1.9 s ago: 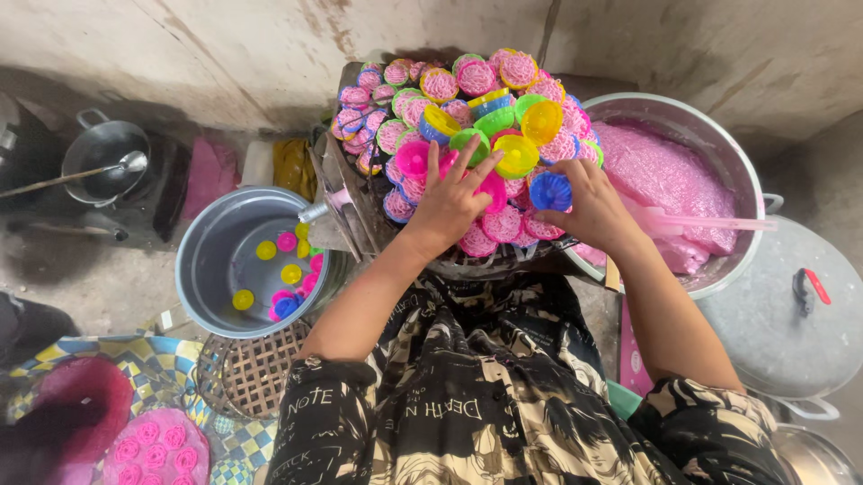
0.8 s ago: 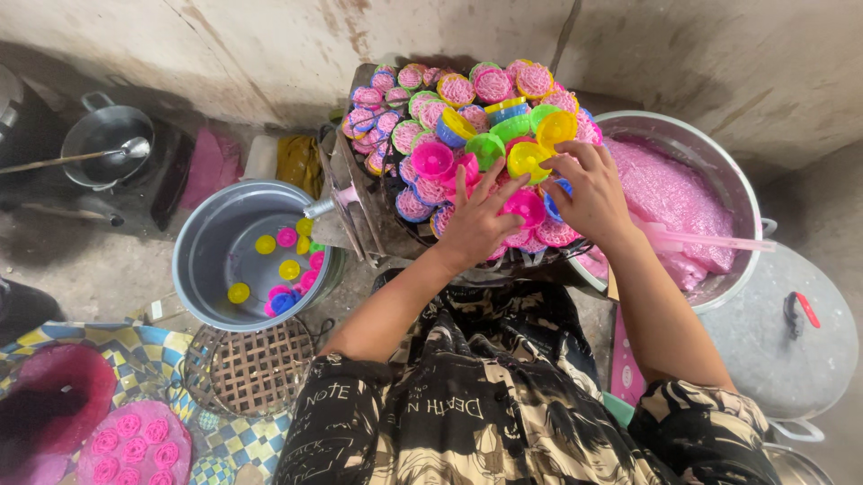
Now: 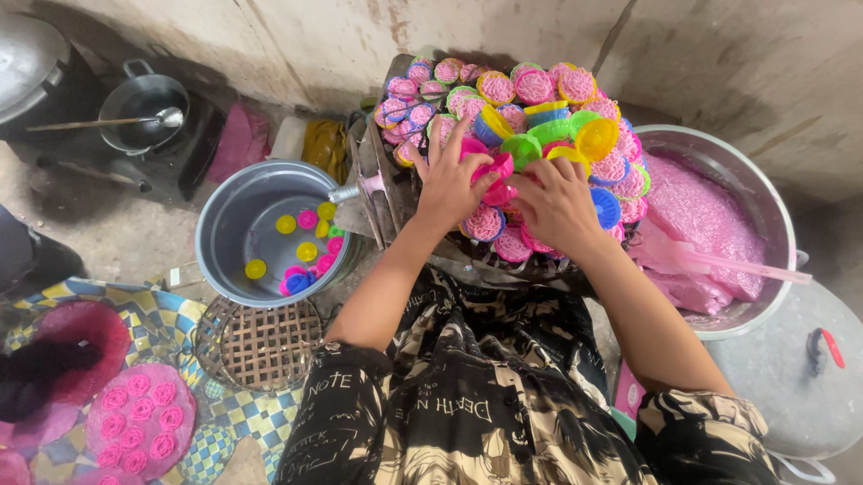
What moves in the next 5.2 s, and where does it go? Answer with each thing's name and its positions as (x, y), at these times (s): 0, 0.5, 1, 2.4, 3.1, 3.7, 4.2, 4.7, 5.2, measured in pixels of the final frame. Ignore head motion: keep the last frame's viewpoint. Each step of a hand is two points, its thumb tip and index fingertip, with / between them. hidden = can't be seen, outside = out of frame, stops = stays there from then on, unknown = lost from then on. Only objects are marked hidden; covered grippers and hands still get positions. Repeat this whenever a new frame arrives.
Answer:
pink plastic mold: (472, 152) (465, 154) (432, 149) (437, 144) (423, 149) (420, 144) (520, 79) (526, 85) (521, 96)
pink plastic mold: (500, 168) (495, 152) (467, 154) (476, 185) stops
pink plastic mold: (500, 191) (511, 201) (517, 217) stops
pink plastic mold: hidden (531, 235) (559, 232) stops
yellow plastic mold: (496, 121) (496, 121) (496, 121) (501, 119) (498, 94) (497, 107) (497, 107) (497, 119) (498, 120)
left hand: (498, 179)/(488, 168) (485, 173)/(477, 165) (430, 173)/(420, 169) (438, 166)/(429, 162) (425, 172)/(416, 168) (425, 168)/(416, 164) (515, 112)/(512, 63) (510, 137)/(485, 71) (516, 142)/(489, 100)
right hand: (517, 201)/(508, 181) (525, 226)/(527, 217) (484, 177)/(477, 164) (492, 135)/(507, 118) (512, 108)/(512, 103) (523, 98)/(520, 96) (539, 71)/(532, 69) (546, 82)/(546, 89) (535, 93)/(535, 93)

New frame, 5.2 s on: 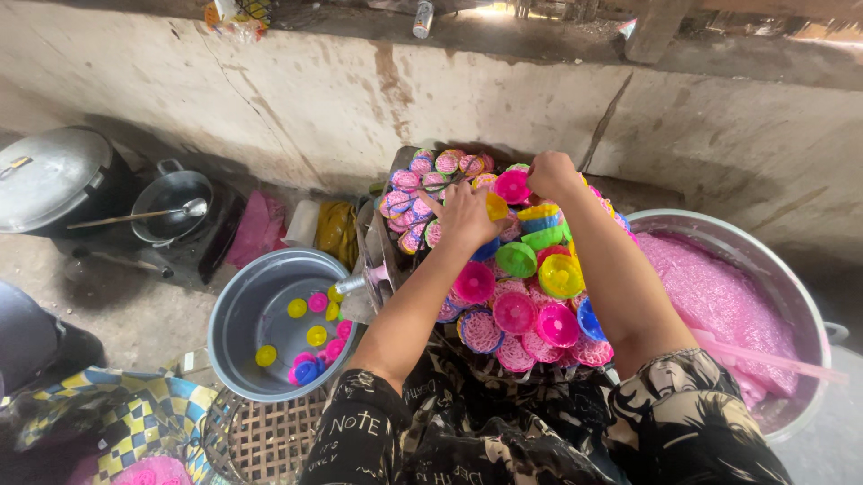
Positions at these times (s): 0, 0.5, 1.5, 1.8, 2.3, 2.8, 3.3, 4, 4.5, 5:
blue plastic mold: hidden hidden (537, 219) (534, 218) (577, 172) (592, 190) stops
orange-yellow plastic mold: (588, 241) (588, 241) (588, 241) (588, 241) (588, 241) (588, 241) (595, 241) (618, 218) (625, 220) (625, 219)
green plastic mold: hidden hidden hidden hidden (546, 235) (542, 234) (544, 234) (549, 216) (544, 209) (545, 218)
left hand: (511, 227)/(484, 190) (503, 210)/(475, 171) (504, 219)/(488, 185) (508, 224)/(494, 196) (530, 238)/(521, 219) (539, 241)/(529, 225) (538, 241)/(529, 234) (545, 220)/(537, 215) (545, 225)/(538, 222) (536, 232)/(536, 228)
right hand: (526, 180)/(527, 179) (532, 184)/(536, 179) (556, 202)/(554, 193) (544, 216)/(548, 212) (588, 186)/(589, 180) (600, 213)/(601, 203) (596, 232)/(590, 218) (629, 214)/(630, 214) (608, 223)/(614, 210) (581, 241)/(585, 236)

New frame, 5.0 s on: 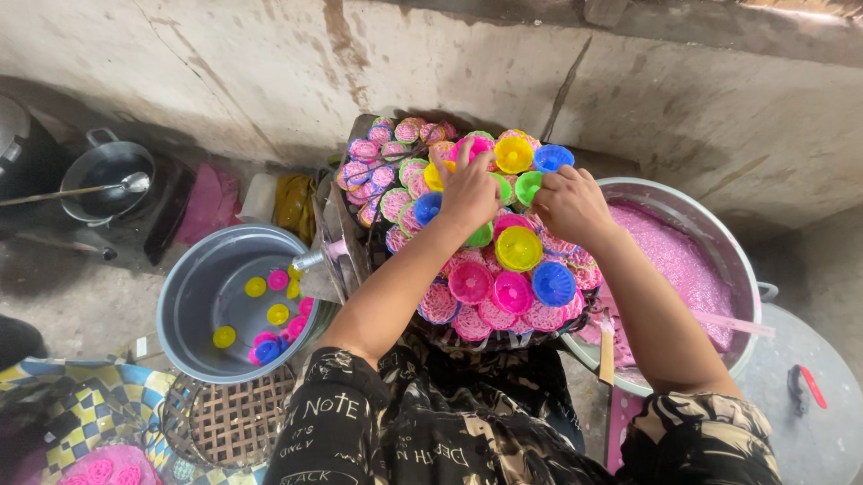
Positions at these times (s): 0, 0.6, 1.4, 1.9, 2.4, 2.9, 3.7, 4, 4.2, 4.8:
blue plastic mold: (429, 209) (429, 209) (429, 209) (429, 209) (429, 209) (429, 209) (429, 209) (439, 206) (446, 204) hidden
green plastic mold: hidden hidden hidden hidden (575, 221) (615, 248) (614, 265) (620, 271) (614, 271) (613, 282)
yellow plastic mold: (518, 248) (518, 248) (518, 247) (519, 251) (591, 217) (632, 245) (631, 264) (637, 269) (630, 271) (631, 281)
left hand: (494, 203)/(493, 199) (476, 235)/(481, 205) (470, 226)/(467, 203) (499, 216)/(492, 210) (476, 233)/(473, 221) (499, 209)/(497, 207) (502, 216)/(497, 209) (479, 220)/(475, 210) (464, 231)/(458, 218) (467, 207)/(466, 207)
right hand: (536, 212)/(541, 207) (528, 240)/(527, 221) (533, 234)/(530, 216) (527, 242)/(530, 231) (608, 212)/(608, 205) (648, 239)/(647, 233) (645, 257)/(643, 251) (650, 263)/(649, 256) (644, 265)/(642, 260) (644, 274)/(643, 269)

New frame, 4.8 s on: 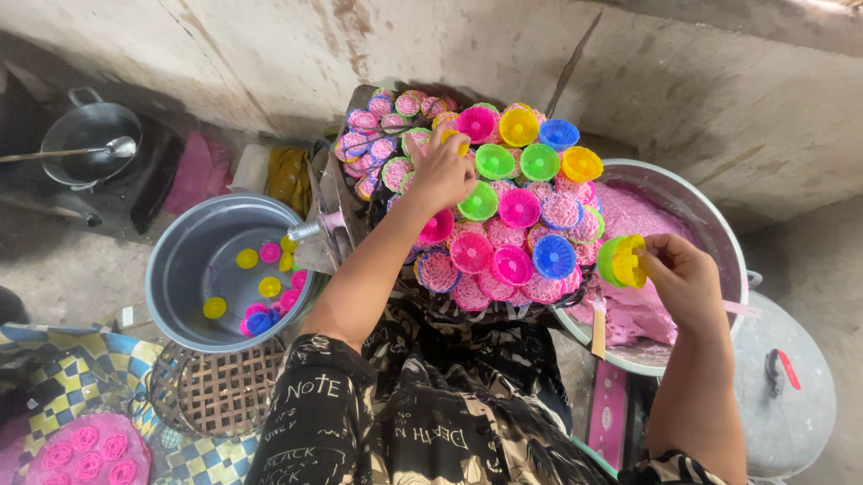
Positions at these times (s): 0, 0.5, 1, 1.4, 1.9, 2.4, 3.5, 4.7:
green plastic mold: (610, 261) (608, 264) (607, 268) (616, 271) (594, 284) (482, 221) stops
yellow plastic mold: (627, 261) (625, 264) (625, 268) (634, 271) (615, 283) (495, 214) (550, 203) (633, 230)
left hand: (467, 182)/(466, 182) (476, 169)/(472, 165) (471, 160)/(468, 164) (472, 221)/(474, 211) (448, 284)/(452, 275) (442, 282)/(447, 271) (475, 176)/(479, 168) (466, 167)/(470, 163)
right hand: (641, 255)/(639, 249) (639, 257)/(637, 251) (639, 261)/(637, 256) (649, 265)/(647, 260) (626, 275)/(624, 268) (509, 208)/(513, 199) (565, 195)/(569, 188) (654, 229)/(654, 225)

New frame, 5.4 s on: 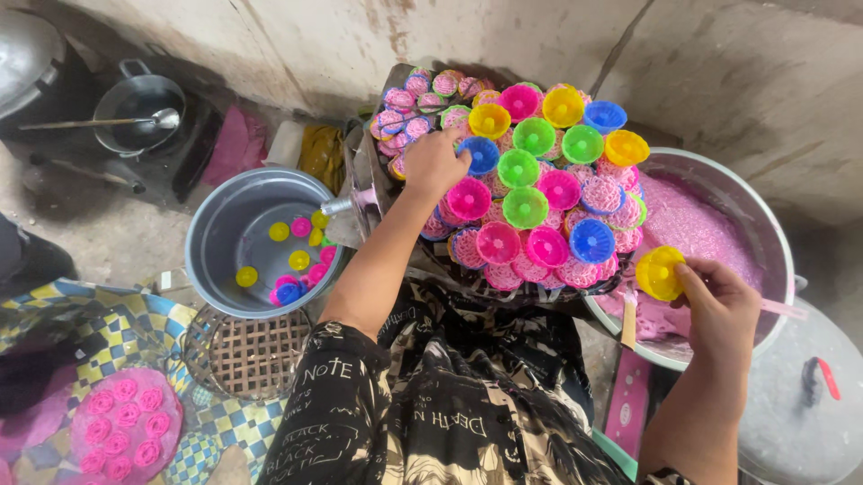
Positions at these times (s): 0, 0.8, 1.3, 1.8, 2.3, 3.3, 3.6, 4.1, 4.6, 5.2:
yellow plastic mold: (661, 272) (586, 253) (464, 286) (474, 270) (472, 271) (438, 282) (421, 274) (302, 279) (287, 262) (300, 246)
left hand: (465, 151)/(460, 135) (546, 270)/(562, 201) (470, 295)/(487, 262) (482, 280)/(490, 249) (480, 282)/(490, 250) (452, 282)/(461, 252) (432, 272)/(437, 237) (281, 264)/(288, 256) (292, 234)/(297, 242) (374, 216)/(363, 226)
right hand: (683, 268)/(683, 262) (609, 247)/(610, 239) (525, 237)/(524, 223) (525, 231)/(528, 224) (523, 232)/(526, 227) (557, 283)/(548, 266) (566, 277)/(564, 255) (696, 318)/(702, 310) (676, 328)/(684, 326) (671, 411)/(681, 400)

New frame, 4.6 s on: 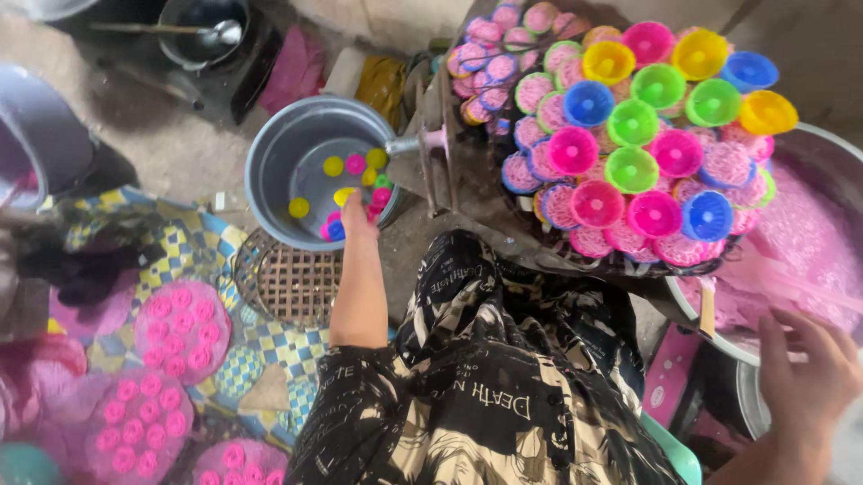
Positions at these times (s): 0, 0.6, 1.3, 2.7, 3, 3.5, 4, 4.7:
blue plastic mold: (588, 104) (588, 104) (588, 104) (588, 104) (588, 104) (588, 104) (588, 104) (595, 142)
yellow plastic mold: (345, 197) (359, 182) hidden hidden hidden hidden hidden hidden
wooden dough press with metal nozzle: (431, 141) (432, 139) (404, 136) outside outside outside (736, 221) outside
woven tray stacked with filled molds: (639, 151) (639, 151) (639, 151) (612, 147) (617, 152) (619, 172) (668, 180) (668, 180)
left hand: (353, 169)/(356, 177) (439, 160)/(424, 169) (401, 221)/(414, 210) (532, 176)/(557, 176) (539, 183)/(558, 182) (547, 224)/(565, 208) (462, 49)/(590, 2) (600, 158)/(581, 143)
right hand: (769, 325)/(779, 323) (742, 409)/(754, 399) (541, 339)/(554, 270) outside outside outside/(845, 388) outside/(685, 269) outside/(824, 258)

